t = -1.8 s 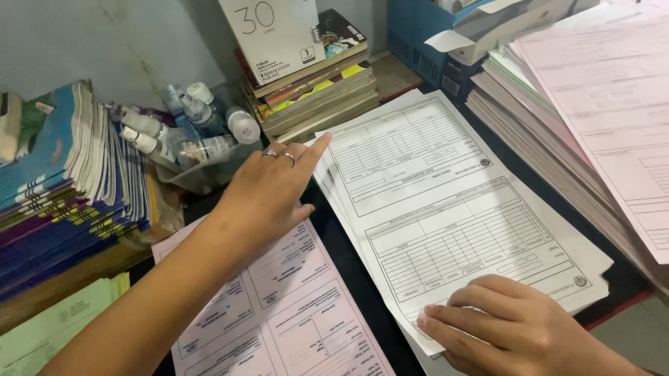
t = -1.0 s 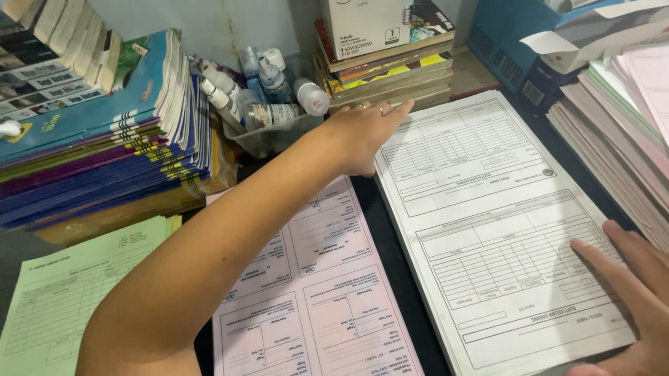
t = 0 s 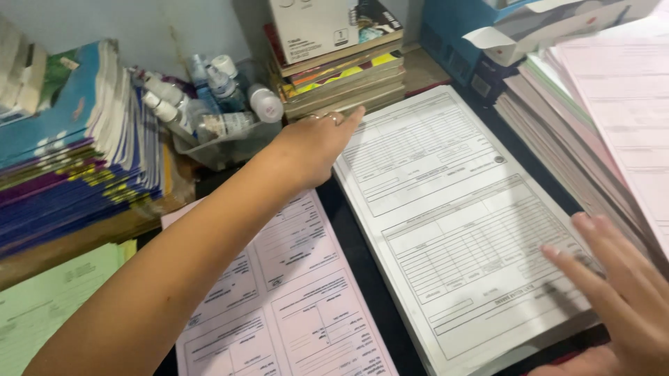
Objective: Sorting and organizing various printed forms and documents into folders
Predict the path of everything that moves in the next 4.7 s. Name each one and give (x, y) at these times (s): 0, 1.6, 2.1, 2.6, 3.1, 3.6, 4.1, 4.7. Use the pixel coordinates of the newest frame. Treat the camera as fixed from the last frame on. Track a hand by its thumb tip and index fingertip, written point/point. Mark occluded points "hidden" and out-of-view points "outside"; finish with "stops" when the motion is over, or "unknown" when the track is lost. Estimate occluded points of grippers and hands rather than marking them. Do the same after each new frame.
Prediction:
pink form with sections and checkboxes: (627, 120) hidden (304, 247) (191, 288) (232, 308) (246, 321) (250, 324) (244, 324)
left hand: (316, 152)/(361, 109) (483, 257)/(447, 153) (248, 233)/(256, 180) (116, 287)/(105, 281) (134, 318)/(133, 257) (143, 339)/(177, 285) (180, 327)/(127, 325) (168, 292)/(152, 309)

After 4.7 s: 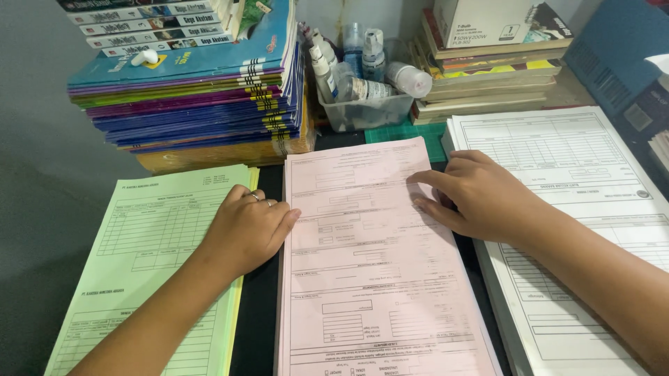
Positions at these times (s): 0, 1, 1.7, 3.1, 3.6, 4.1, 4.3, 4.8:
left hand: (297, 216)/(276, 227) (297, 221)/(271, 243) (296, 217)/(274, 234) (302, 206)/(287, 160) (302, 207)/(285, 160) (291, 214)/(306, 189) (291, 214)/(311, 188) (287, 221)/(305, 197)
right hand: (421, 202)/(415, 182) (421, 205)/(413, 181) (423, 202)/(417, 183) (423, 193)/(419, 162) (424, 193)/(420, 161) (426, 196)/(419, 175) (425, 199)/(417, 180) (431, 197)/(420, 182)

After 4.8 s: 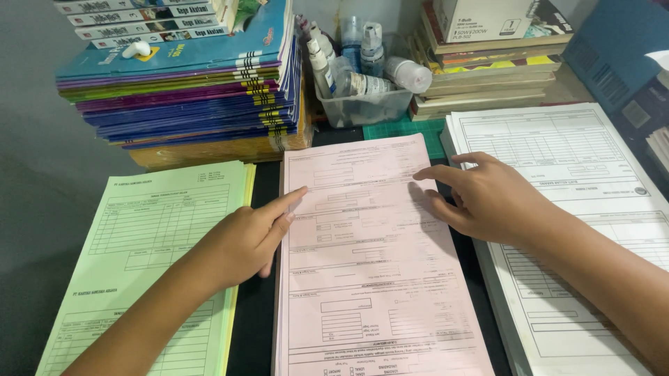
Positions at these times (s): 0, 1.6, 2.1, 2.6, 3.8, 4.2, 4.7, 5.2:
right hand: (431, 195)/(420, 179) (427, 199)/(418, 184) (426, 193)/(418, 182) (422, 198)/(413, 186) (430, 212)/(419, 195) (431, 210)/(419, 191) (429, 209)/(419, 192) (432, 206)/(424, 197)

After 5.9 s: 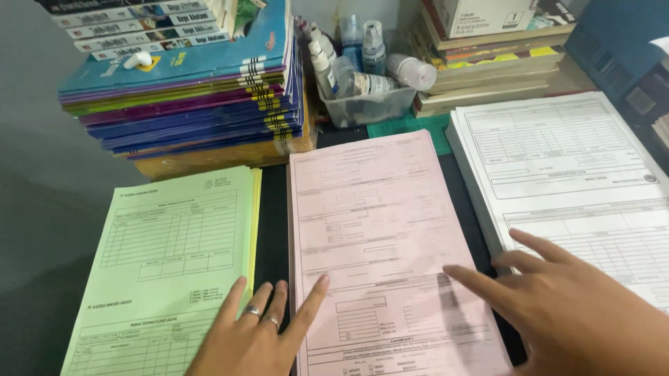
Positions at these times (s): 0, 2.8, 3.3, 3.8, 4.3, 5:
white form with dense grid: hidden hidden (482, 241) (470, 234) (612, 218) (546, 214)
left hand: (327, 368)/(326, 280) (376, 272)/(365, 224) (439, 315)/(450, 290) (413, 267)/(432, 258) (408, 191)/(452, 157) (428, 138)/(487, 95)

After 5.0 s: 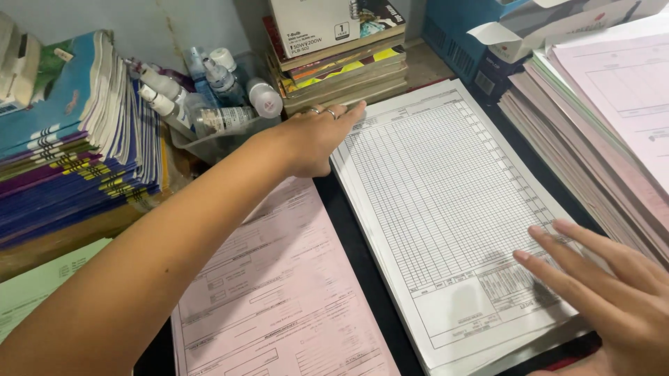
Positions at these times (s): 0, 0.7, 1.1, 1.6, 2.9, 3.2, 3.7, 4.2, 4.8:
pink warehouse material request form: (622, 99) (622, 99) outside outside (220, 341) (229, 322) (238, 328) (257, 313) (250, 317)
left hand: (314, 157)/(362, 102) (321, 140)/(364, 99) (385, 197)/(433, 169) outside/(575, 331) (161, 354)/(182, 276) (162, 334)/(114, 245) (176, 337)/(111, 239) (160, 298)/(142, 280) (155, 291)/(138, 299)
right hand: outside/(520, 256) (544, 375)/(564, 239) outside outside (287, 220)/(288, 203) (297, 200)/(292, 194) (301, 214)/(296, 200) (310, 208)/(311, 197) (306, 215)/(298, 197)

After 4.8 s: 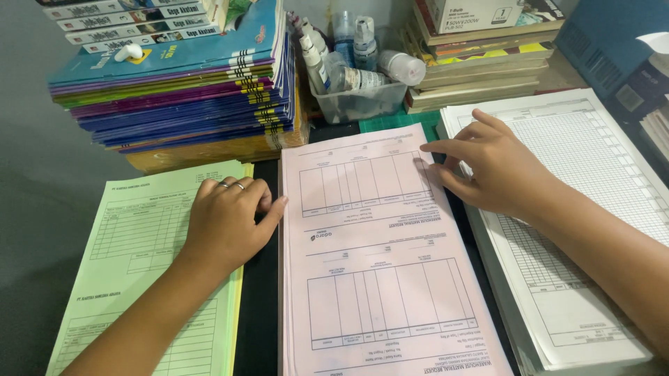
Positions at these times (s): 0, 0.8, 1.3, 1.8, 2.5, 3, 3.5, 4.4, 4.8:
left hand: (285, 204)/(266, 208) (293, 212)/(273, 237) stops
right hand: (431, 170)/(426, 153) (428, 187)/(416, 171) (430, 191)/(418, 176) (432, 195)/(413, 177) (432, 190)/(417, 175) (432, 191)/(418, 175) (433, 192)/(417, 174) (435, 189)/(415, 165) (432, 192)/(417, 175)

